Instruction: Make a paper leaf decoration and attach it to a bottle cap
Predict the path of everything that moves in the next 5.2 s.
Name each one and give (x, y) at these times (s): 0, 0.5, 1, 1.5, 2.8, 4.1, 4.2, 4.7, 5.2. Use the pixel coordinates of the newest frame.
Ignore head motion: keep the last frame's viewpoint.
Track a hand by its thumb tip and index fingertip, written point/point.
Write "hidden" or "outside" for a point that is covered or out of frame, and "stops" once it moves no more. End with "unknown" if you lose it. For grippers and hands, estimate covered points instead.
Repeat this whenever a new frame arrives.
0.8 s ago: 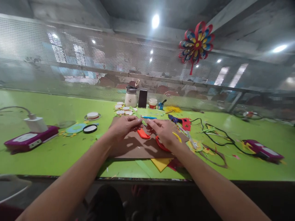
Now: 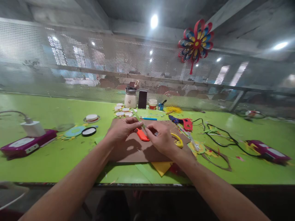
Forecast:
light green paper strip: (140, 121) (139, 119) (141, 121) (141, 119) (139, 119) (124, 106) (123, 102) (128, 102) (134, 105)
scissors with red and yellow handles: (166, 138) (166, 138) (166, 138) (166, 138) (166, 138) (162, 136) (164, 132) (154, 128) (153, 129)
left hand: (145, 124)/(141, 126) (144, 124)/(143, 126) (141, 117)/(139, 121) (145, 122)/(144, 124) (142, 122)/(143, 122) (132, 107)/(128, 110) (132, 105)/(128, 107) (136, 102)/(133, 104) (140, 105)/(137, 108)
right hand: (147, 129)/(146, 133) (144, 129)/(144, 134) (144, 130)/(145, 134) (145, 129)/(147, 134) (145, 127)/(145, 134) (161, 136)/(159, 136) (162, 135)/(158, 133) (144, 124)/(144, 125) (146, 126)/(144, 128)

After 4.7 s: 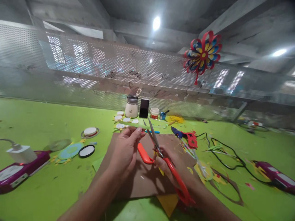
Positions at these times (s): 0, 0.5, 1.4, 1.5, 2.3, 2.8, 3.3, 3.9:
light green paper strip: (136, 128) (141, 131) (142, 133) (143, 133) (140, 132) stops
left hand: (144, 129)/(140, 129) (149, 133)/(145, 135) (148, 135)/(145, 138) stops
right hand: (154, 158)/(152, 155) (156, 159)/(152, 157) (157, 160)/(153, 159) (157, 160)/(153, 158) (156, 165)/(154, 157) stops

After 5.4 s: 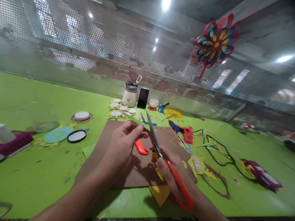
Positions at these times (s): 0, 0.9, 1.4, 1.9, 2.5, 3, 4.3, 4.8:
right hand: (156, 159)/(149, 153) (155, 159)/(149, 153) (155, 158)/(149, 154) (155, 159)/(149, 154) (156, 159)/(150, 155) (156, 160)/(149, 156) (155, 161)/(148, 156) (154, 161)/(149, 159)

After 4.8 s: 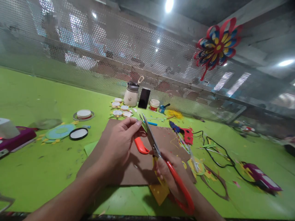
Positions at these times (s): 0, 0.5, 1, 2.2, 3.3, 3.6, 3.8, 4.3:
left hand: (144, 122)/(143, 126) (143, 122)/(142, 126) (144, 122)/(143, 126) (146, 124)/(143, 130) (148, 129)/(146, 135) stops
right hand: (155, 160)/(149, 158) (155, 160)/(149, 156) (154, 160)/(149, 157) (154, 158)/(148, 157) (155, 157)/(148, 158) (156, 156)/(149, 157) (155, 156)/(150, 162) (155, 156)/(154, 168)

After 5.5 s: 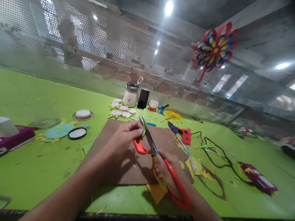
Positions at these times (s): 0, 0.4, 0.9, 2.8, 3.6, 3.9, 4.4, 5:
right hand: (153, 157)/(149, 161) (153, 157)/(149, 161) (154, 156)/(147, 158) (151, 155)/(145, 157) (152, 155)/(144, 153) (151, 156)/(146, 153) (152, 155)/(145, 156) (151, 155)/(145, 153)

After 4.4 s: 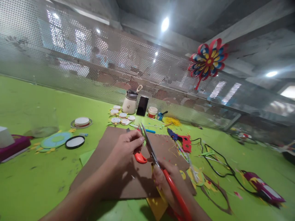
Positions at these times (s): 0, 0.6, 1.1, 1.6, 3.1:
light green paper strip: (144, 141) (143, 140) (140, 135) stops

